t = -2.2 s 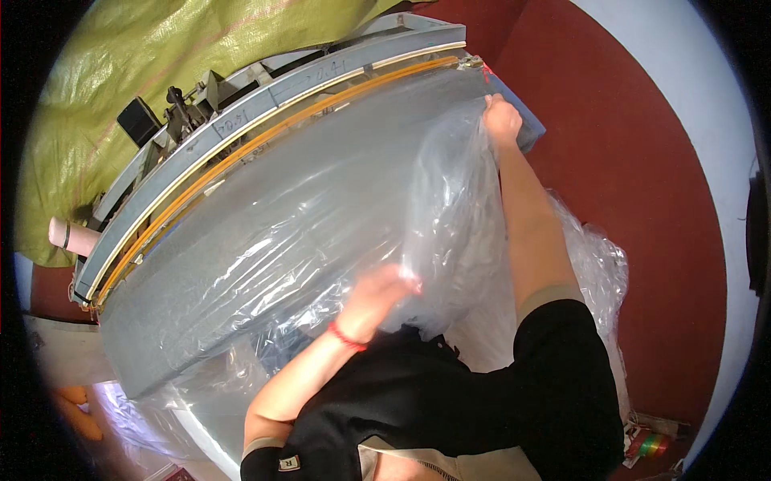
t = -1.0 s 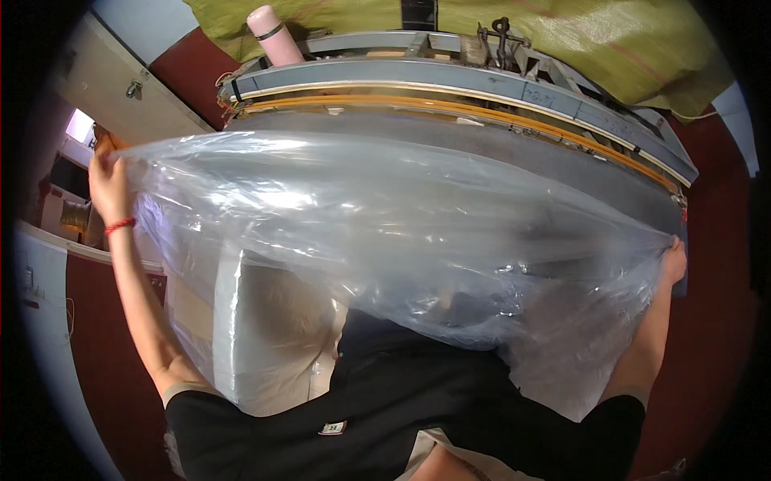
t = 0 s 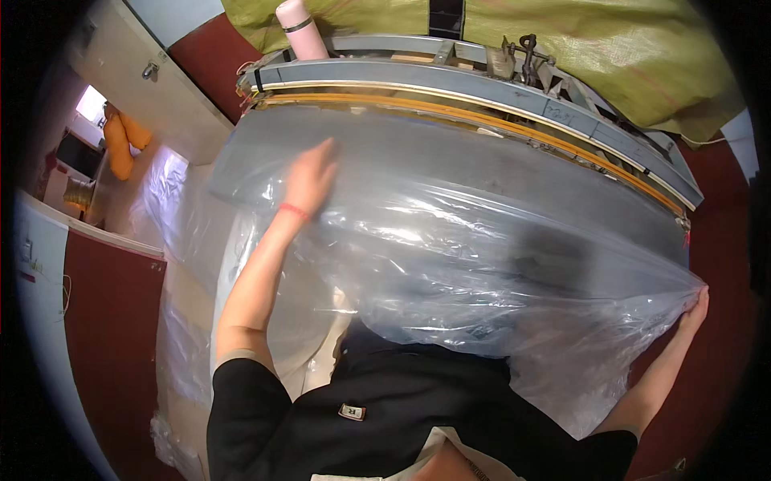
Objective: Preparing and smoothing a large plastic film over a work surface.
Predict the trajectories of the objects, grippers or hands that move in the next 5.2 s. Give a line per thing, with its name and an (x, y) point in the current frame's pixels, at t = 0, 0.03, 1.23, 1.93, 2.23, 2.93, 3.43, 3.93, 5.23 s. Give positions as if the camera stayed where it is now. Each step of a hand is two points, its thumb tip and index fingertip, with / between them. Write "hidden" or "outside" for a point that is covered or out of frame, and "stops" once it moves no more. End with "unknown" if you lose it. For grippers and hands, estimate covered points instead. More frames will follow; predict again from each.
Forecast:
clear plastic film sheet: (446, 259) (448, 259) (491, 219) (429, 219) (462, 244) (496, 264) (476, 248) (481, 244) (521, 228)
left hand: (335, 168)/(337, 154) (336, 165)/(336, 152) (293, 96)/(298, 101) (240, 148)/(238, 150) (319, 214)/(314, 185) (378, 243)/(382, 231) (322, 164)/(318, 162) (360, 131)/(354, 129) (290, 120)/(288, 115)
right hand: (706, 288)/(701, 282) (709, 290)/(704, 284) (684, 222)/(685, 224) (507, 161)/(513, 168) (649, 246)/(649, 249) (665, 267)/(665, 271) (664, 269)/(664, 273) (668, 267)/(667, 272) (699, 319)/(700, 313)

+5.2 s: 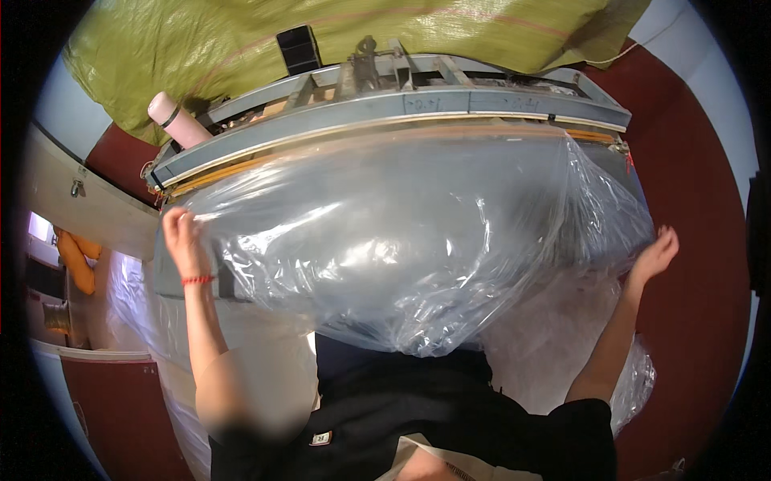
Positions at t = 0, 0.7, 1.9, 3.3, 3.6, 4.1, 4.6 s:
clear plastic film sheet: (410, 240) (501, 308) hidden hidden hidden hidden hidden
long clear plastic film: hidden hidden (227, 355) (216, 378) (263, 379) (318, 318) (293, 319)
left hand: (187, 215)/(184, 211) (436, 302)/(444, 286) (210, 338)/(211, 336) (347, 359)/(344, 353) (308, 345)/(308, 309) (206, 269)/(206, 264) (102, 289)/(102, 281)
right hand: (671, 233)/(669, 226) (529, 350)/(540, 350) (483, 296)/(485, 286) (346, 394)/(322, 363) (375, 336)/(373, 336) (541, 273)/(536, 270) (645, 211)/(643, 210)

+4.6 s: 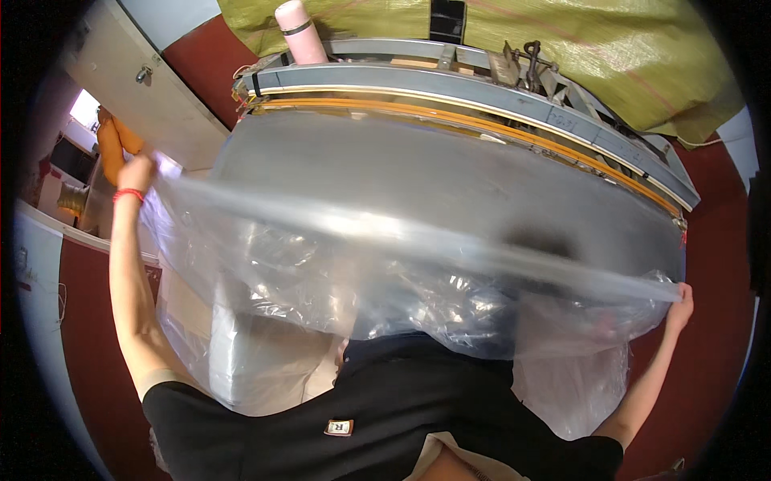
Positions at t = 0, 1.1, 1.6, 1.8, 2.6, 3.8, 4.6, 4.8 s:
long clear plastic film: (392, 271) (382, 218) (419, 245) (486, 241) (464, 231) (267, 306) (469, 266) (564, 282)
left hand: (148, 175)/(151, 167) (204, 107)/(202, 103) (294, 150)/(288, 140) (294, 139)/(277, 128) (264, 133)/(251, 121) (169, 375)/(166, 372) (275, 108)/(273, 100) (323, 95)/(335, 93)
right hand: (682, 287)/(681, 286) (662, 280)/(659, 285) (663, 316)/(664, 296) (709, 254)/(709, 252) (640, 244)/(654, 237) (580, 169)/(578, 151) (634, 298)/(636, 293) (706, 324)/(713, 313)

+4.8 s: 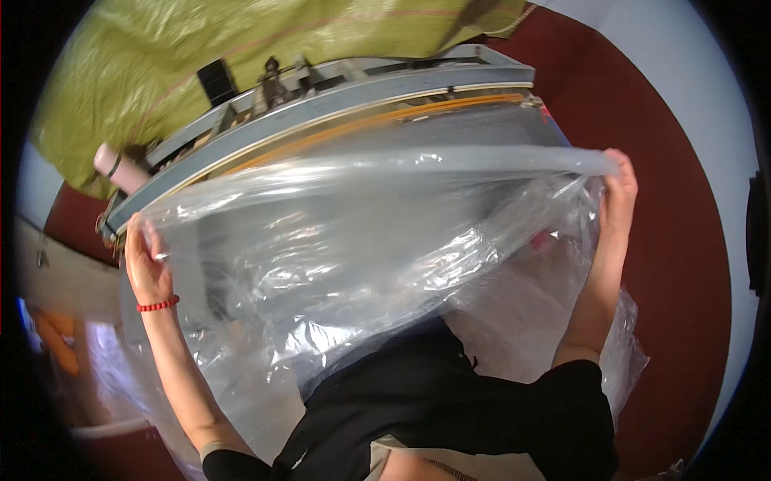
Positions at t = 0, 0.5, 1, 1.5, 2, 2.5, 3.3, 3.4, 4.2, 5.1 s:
long clear plastic film: (361, 253) (409, 246) (410, 233) (401, 232) (392, 225) (383, 218) (250, 305) (244, 305) (279, 291) (320, 241)
left hand: (136, 224)/(142, 217) (212, 219)/(212, 232) (205, 222)/(206, 234) (207, 223)/(208, 233) (207, 225)/(208, 233) (202, 225)/(203, 235) (102, 332)/(99, 323) (84, 326)/(79, 319) (175, 297)/(162, 278) (119, 247)/(124, 247)
right hand: (608, 168)/(609, 153) (567, 173)/(558, 190) (566, 132)/(559, 142) (553, 186)/(552, 197) (526, 132)/(540, 143) (518, 140)/(531, 139) (553, 131)/(559, 134) (553, 131)/(558, 133) (566, 135)/(570, 136) (585, 118)/(578, 121)

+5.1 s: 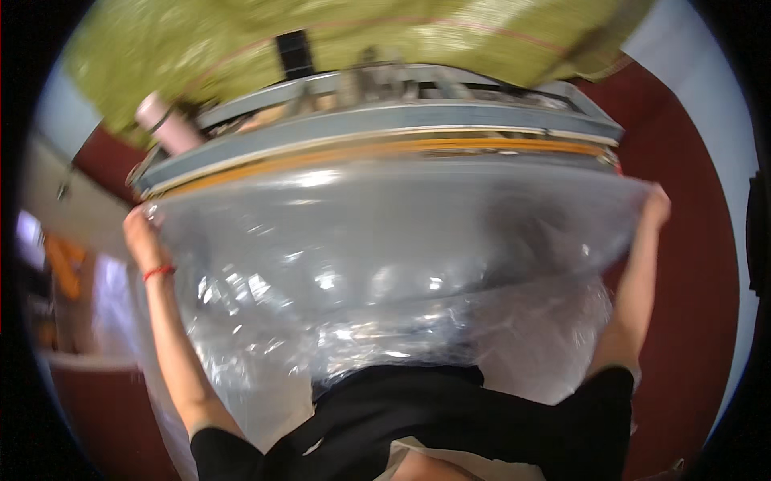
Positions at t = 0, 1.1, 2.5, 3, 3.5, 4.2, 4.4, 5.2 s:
long clear plastic film: (385, 265) (383, 246) (371, 329) (383, 323) (439, 284) (476, 284) (491, 291) (351, 280)
left hand: (151, 207)/(156, 207) (162, 200)/(164, 199) (204, 338)/(205, 337) (166, 238)/(156, 233) (187, 187)/(185, 181) (614, 247)/(614, 247) (536, 330)/(546, 312) (200, 302)/(184, 277)
right hand: (657, 190)/(650, 190) (612, 150)/(602, 155) (663, 220)/(662, 218) (638, 204)/(639, 214) (630, 205)/(634, 212) (638, 201)/(637, 207) stops

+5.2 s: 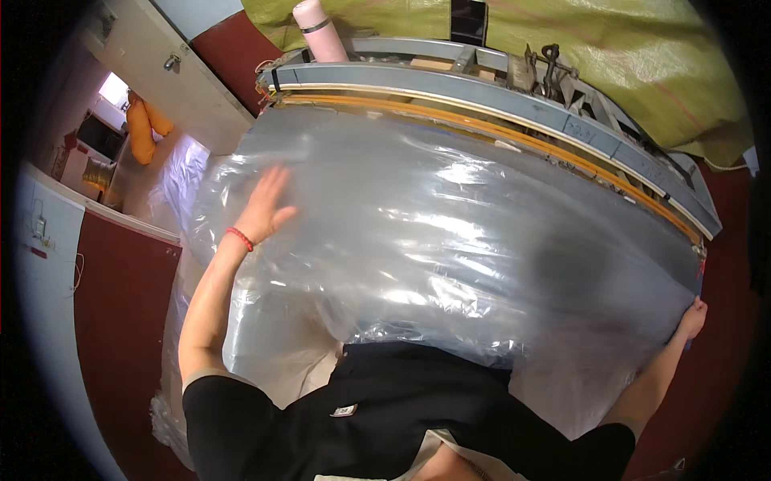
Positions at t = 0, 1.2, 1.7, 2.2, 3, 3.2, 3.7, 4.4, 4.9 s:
long clear plastic film: (428, 253) (484, 260) (507, 236) (490, 239) (399, 283) (386, 280) (440, 308) (525, 284) (513, 278)
left hand: (292, 206)/(287, 177) (301, 122)/(304, 126) (302, 99)/(300, 107) (294, 105)/(295, 104) (278, 203)/(275, 195) (281, 234)/(278, 238) (227, 207)/(233, 198) (252, 132)/(244, 130) (608, 369)/(617, 354)
right hand: (699, 297)/(698, 304) (717, 294)/(715, 294) (695, 237)/(694, 245) (700, 236)/(692, 243) (364, 182)/(367, 154) (444, 193)/(452, 194) (712, 362)/(707, 358) (695, 307)/(695, 314) (694, 304)/(694, 310)

